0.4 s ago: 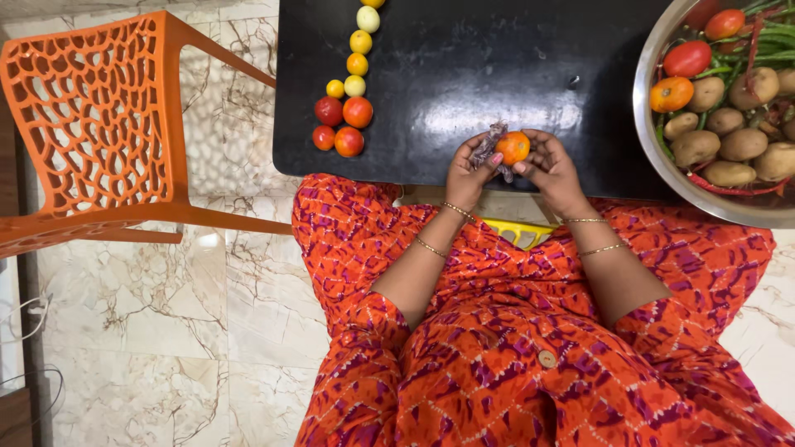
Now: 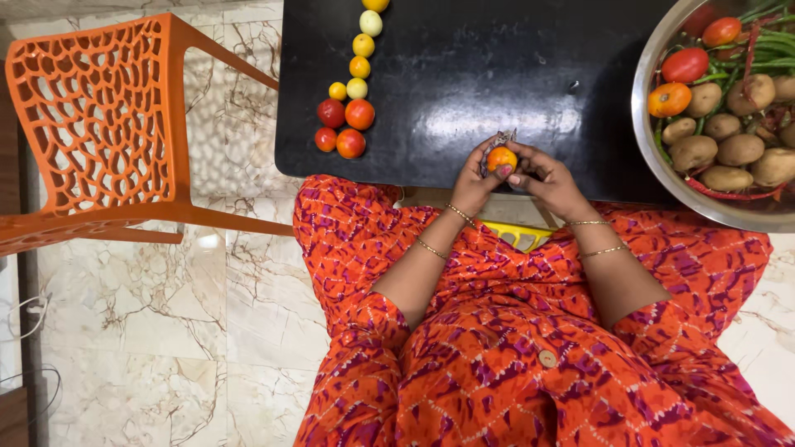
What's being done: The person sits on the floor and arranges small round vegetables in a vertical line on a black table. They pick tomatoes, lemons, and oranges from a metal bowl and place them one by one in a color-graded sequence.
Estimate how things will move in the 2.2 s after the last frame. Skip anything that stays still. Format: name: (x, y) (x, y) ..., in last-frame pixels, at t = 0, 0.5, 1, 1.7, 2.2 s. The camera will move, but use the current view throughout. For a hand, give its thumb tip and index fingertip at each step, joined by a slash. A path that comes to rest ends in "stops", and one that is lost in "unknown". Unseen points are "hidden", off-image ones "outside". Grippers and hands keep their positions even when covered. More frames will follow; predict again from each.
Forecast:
orange tomato: (502, 160) (505, 155) (508, 154) (515, 154) (542, 149)
small purple patterned cloth: (494, 145) (506, 177) (503, 178) (498, 173) (514, 173)
left hand: (507, 168)/(500, 138) (505, 166)/(499, 138) (502, 162)/(498, 138) (501, 164)/(498, 146) (519, 180)/(518, 156)
right hand: (512, 181)/(508, 147) (517, 170)/(519, 136) (520, 166)/(521, 144) (526, 163)/(523, 142) (568, 138)/(539, 136)

